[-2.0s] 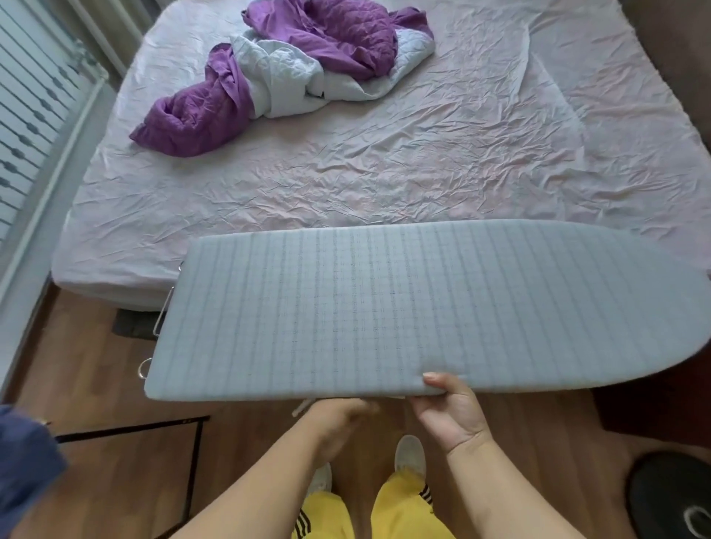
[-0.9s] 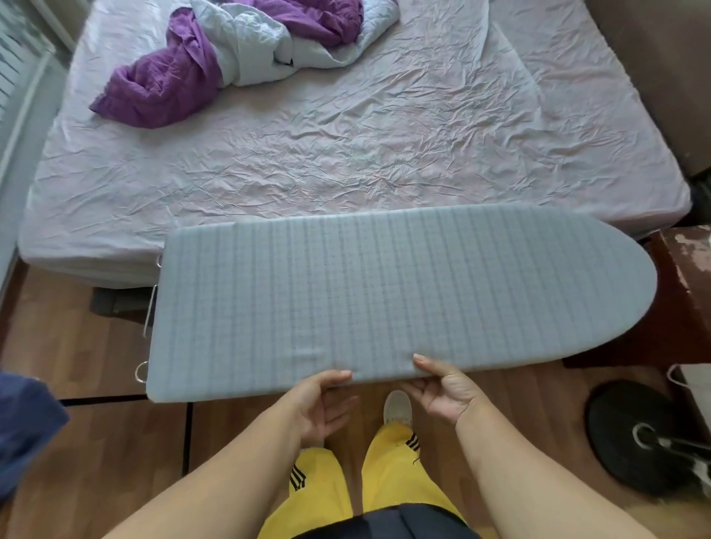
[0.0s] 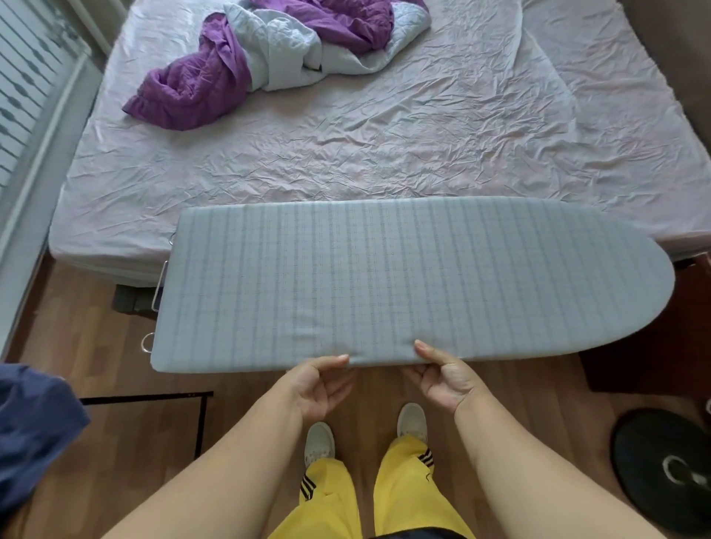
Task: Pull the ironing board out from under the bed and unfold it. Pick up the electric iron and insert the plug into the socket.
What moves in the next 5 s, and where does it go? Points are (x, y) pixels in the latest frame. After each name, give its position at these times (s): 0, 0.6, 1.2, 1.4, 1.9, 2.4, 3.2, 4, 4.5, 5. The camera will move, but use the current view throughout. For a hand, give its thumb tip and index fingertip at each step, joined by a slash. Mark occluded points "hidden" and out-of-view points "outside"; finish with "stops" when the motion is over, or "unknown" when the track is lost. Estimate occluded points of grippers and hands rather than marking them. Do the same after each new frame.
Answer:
grey striped ironing board: (400, 283) (386, 265) stops
left hand: (353, 365)/(355, 361) (318, 318)/(328, 332) (282, 280)/(255, 244) (329, 281)/(317, 240) (436, 283)/(438, 240) (592, 321)/(611, 286) (627, 333)/(652, 297) outside outside outside
right hand: (410, 349)/(410, 338) (398, 354)/(385, 376) (297, 325)/(310, 285) (335, 328)/(347, 291) (469, 283)/(491, 247) (586, 326)/(609, 296) (633, 341)/(662, 310) outside outside outside

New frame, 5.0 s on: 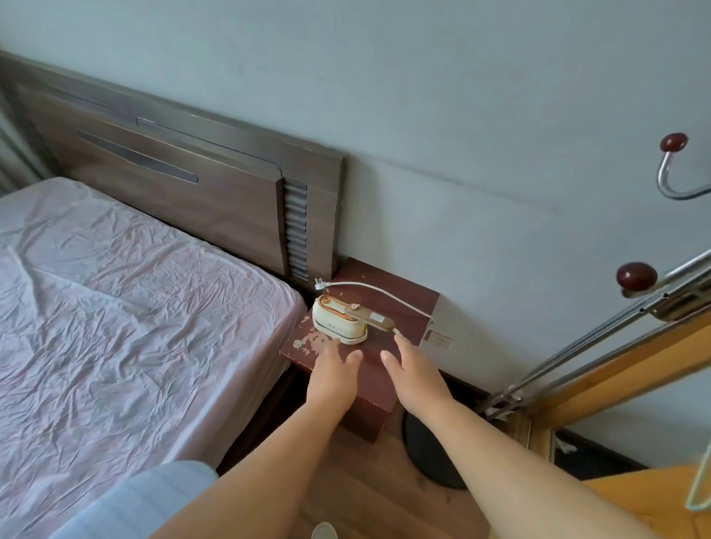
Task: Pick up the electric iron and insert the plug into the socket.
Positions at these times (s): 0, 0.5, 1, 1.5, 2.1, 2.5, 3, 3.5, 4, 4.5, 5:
white iron power plug with cord: (320, 284) (320, 284) (320, 284) (320, 284) (320, 284) (324, 284) (359, 274) (410, 315) (424, 363) (444, 367) (444, 362)
left hand: (355, 347)/(337, 335) (346, 302)/(334, 300) (322, 282)/(322, 292) (310, 284)/(310, 275) (324, 278)/(321, 268) (323, 270)/(320, 264) (360, 272)/(352, 261) (416, 310)/(409, 303) (434, 352)/(427, 361) (443, 370)/(440, 365) (433, 376)/(432, 368)
right hand: (384, 347)/(394, 330) (366, 296)/(371, 291) (343, 280)/(347, 281) (331, 271)/(335, 271) (340, 283)/(339, 288) (344, 284)/(346, 290) (375, 273)/(386, 275) (419, 314)/(429, 313) (426, 366)/(430, 362) (438, 372)/(447, 364) (435, 362)/(443, 360)

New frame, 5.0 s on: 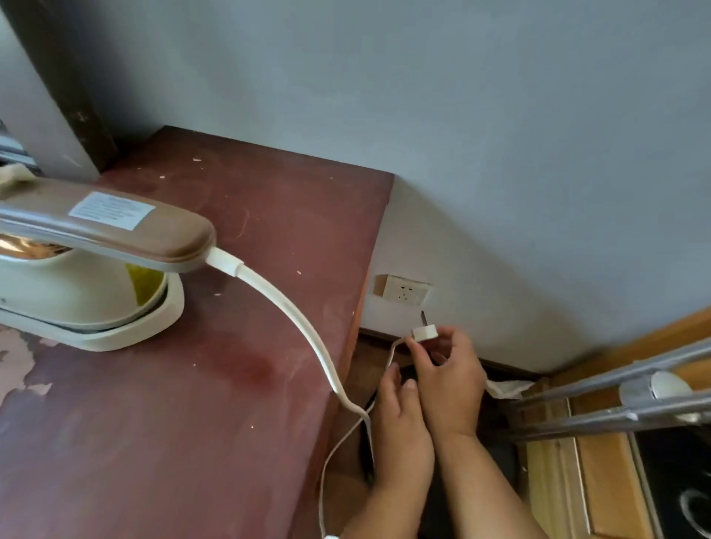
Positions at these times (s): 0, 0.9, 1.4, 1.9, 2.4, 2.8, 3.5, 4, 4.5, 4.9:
white iron power plug with cord: (424, 332) (410, 313) (402, 307) stops
left hand: (409, 376)/(402, 354) (389, 341)/(376, 324) (389, 345)/(385, 330) (384, 342)/(379, 326) (389, 324)/(376, 307) (388, 328)/(375, 311) (385, 329)/(375, 313) (384, 330)/(374, 314) stops
right hand: (408, 340)/(427, 331) (402, 314)/(414, 311) (395, 309)/(404, 313) (394, 309)/(397, 315) (395, 309)/(401, 313) (398, 312)/(404, 317) (396, 310)/(404, 314) (397, 310)/(406, 313) (393, 306)/(404, 308) (396, 307)/(410, 306)

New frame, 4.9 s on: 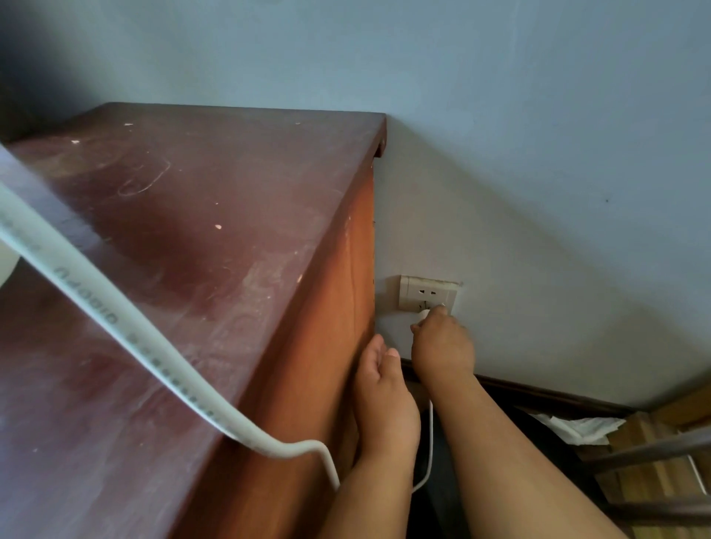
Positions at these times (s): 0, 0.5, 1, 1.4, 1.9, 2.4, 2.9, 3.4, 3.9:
left hand: (391, 349)/(379, 330) (390, 347)/(381, 328) (394, 349)/(384, 329) (395, 351)/(385, 331) (394, 349)/(384, 329) (405, 354)/(396, 334) (463, 404)/(470, 367) unknown
right hand: (417, 320)/(436, 318) (407, 321)/(420, 332) (415, 321)/(417, 324) (430, 322)/(423, 323) (433, 312)/(422, 319) (428, 310)/(422, 320) (458, 336)/(451, 332) (477, 311)/(450, 307) unknown

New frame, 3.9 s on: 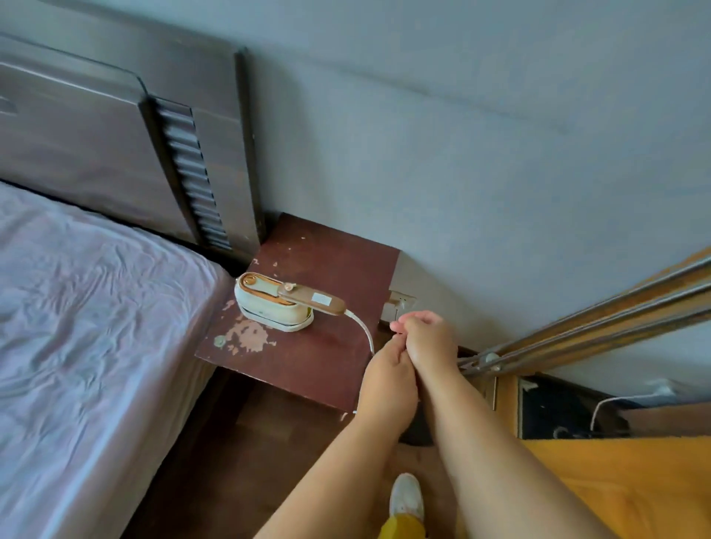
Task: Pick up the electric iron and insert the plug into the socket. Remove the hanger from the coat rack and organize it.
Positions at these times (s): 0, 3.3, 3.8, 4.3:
right hand: (405, 322)/(396, 321) outside outside outside

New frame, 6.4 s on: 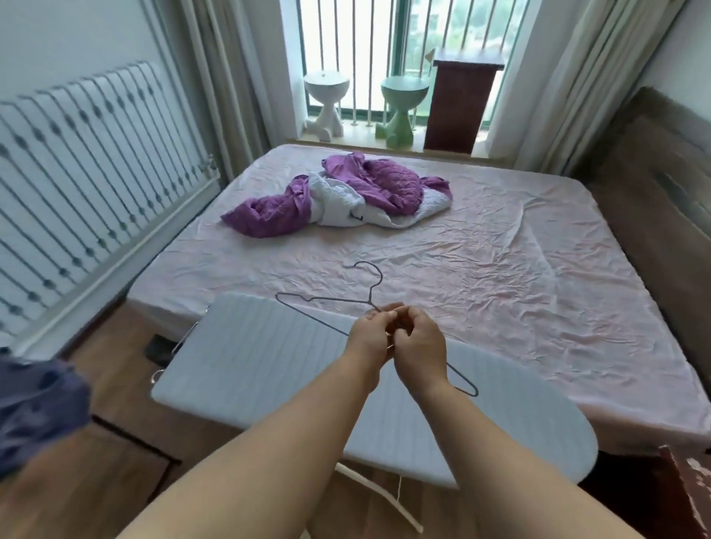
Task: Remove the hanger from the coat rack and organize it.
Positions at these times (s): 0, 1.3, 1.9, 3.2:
pale wire clothes hanger: (372, 319) outside outside outside
left hand: (394, 317)/(406, 308) outside outside outside
right hand: (399, 333)/(385, 318) (4, 358)/outside outside outside

